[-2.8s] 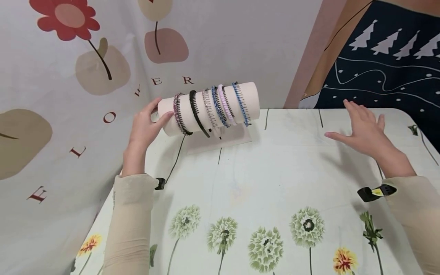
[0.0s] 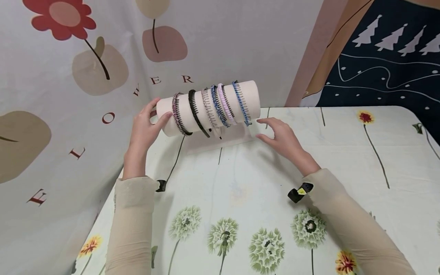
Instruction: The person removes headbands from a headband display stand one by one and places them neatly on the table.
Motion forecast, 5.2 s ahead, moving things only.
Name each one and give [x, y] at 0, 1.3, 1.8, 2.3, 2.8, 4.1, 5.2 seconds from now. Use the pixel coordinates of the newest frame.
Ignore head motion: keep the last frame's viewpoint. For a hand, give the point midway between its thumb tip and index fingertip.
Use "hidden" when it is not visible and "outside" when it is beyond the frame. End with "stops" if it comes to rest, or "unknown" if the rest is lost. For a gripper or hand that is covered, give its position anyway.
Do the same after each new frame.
thin blue toothed headband: [241, 102] [241, 102] [244, 102] [244, 102] [244, 102] [263, 94] [272, 107]
right hand: [252, 128] [246, 127] [250, 125] [253, 122] [254, 120] [267, 111] [282, 114]

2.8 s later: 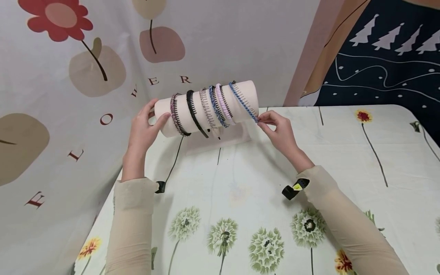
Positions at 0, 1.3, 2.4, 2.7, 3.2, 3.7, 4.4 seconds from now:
thin blue toothed headband: [243, 102] [261, 94] [271, 107] [273, 112] [277, 115] [277, 118] [276, 120]
right hand: [253, 120] [265, 111] [280, 114] [284, 115] [289, 118] [288, 125] [285, 129]

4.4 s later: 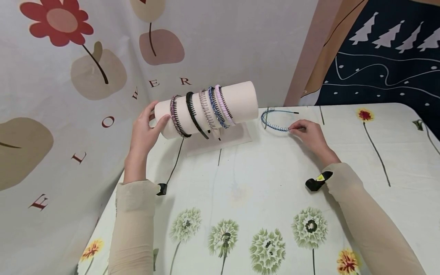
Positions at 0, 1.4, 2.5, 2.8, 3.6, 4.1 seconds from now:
right hand: [286, 129] [287, 133] [286, 131] [285, 129] [279, 128] [271, 129]

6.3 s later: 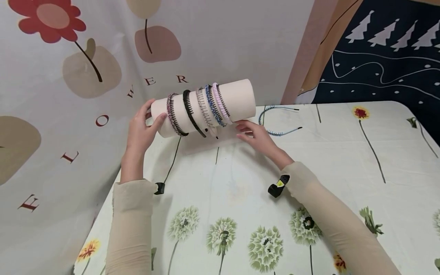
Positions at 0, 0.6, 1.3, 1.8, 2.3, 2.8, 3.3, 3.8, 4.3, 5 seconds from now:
lilac headband with black teeth: [220, 102] [220, 102] [220, 102] [220, 102] [221, 102] [220, 102] [223, 103] [229, 101] [237, 98] [252, 91]
right hand: [230, 129] [228, 128] [226, 128] [224, 122] [222, 120] [224, 120] [230, 121] [237, 120] [247, 114] [258, 104]

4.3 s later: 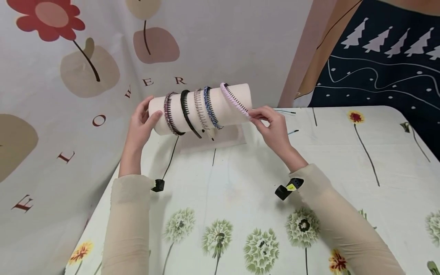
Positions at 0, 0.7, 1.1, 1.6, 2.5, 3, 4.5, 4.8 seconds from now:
lilac headband with black teeth: [234, 100] [249, 93] [255, 94] [262, 95] [271, 101] [274, 104] [300, 107] [305, 110]
right hand: [244, 116] [255, 106] [260, 107] [267, 109] [277, 111] [281, 113] [305, 116] [311, 118]

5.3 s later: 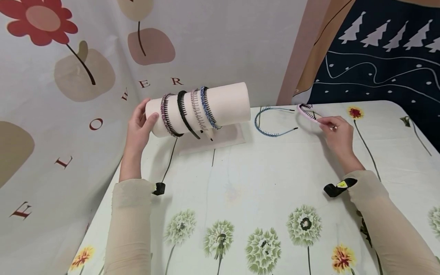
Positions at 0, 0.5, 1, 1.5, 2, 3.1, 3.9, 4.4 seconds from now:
right hand: [315, 121] [315, 125] [315, 128] [315, 129] [316, 130] [314, 128] [310, 128] [307, 128]

